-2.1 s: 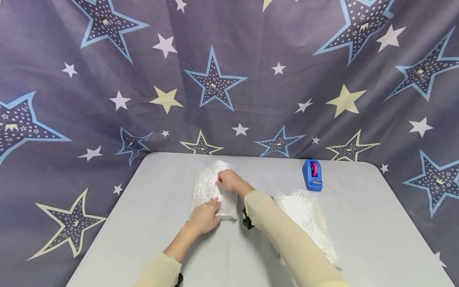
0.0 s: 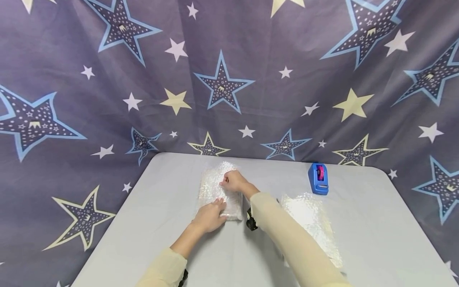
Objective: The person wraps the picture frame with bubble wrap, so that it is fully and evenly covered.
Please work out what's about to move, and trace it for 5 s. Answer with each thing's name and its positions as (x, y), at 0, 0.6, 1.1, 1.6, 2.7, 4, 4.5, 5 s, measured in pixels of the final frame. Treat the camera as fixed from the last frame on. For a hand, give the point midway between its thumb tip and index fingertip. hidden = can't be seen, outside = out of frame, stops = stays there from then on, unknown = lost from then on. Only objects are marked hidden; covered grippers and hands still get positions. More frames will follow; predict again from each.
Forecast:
left hand: (221, 209) (221, 209) (222, 209) (222, 209) (222, 208) (218, 191) (218, 188) (205, 187)
right hand: (219, 184) (220, 184) (226, 179) (226, 179) (228, 187) (225, 193) (225, 193) (237, 185)

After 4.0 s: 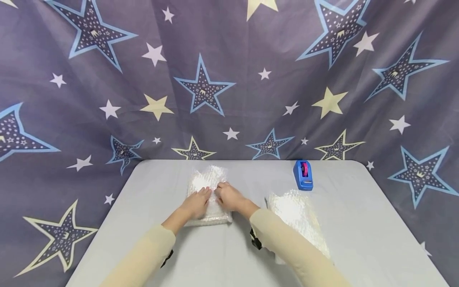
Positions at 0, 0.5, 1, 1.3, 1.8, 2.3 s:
left hand: (206, 195) (206, 192) (192, 192) (181, 193) (181, 197) unknown
right hand: (213, 196) (213, 196) (225, 188) (226, 192) (224, 194) unknown

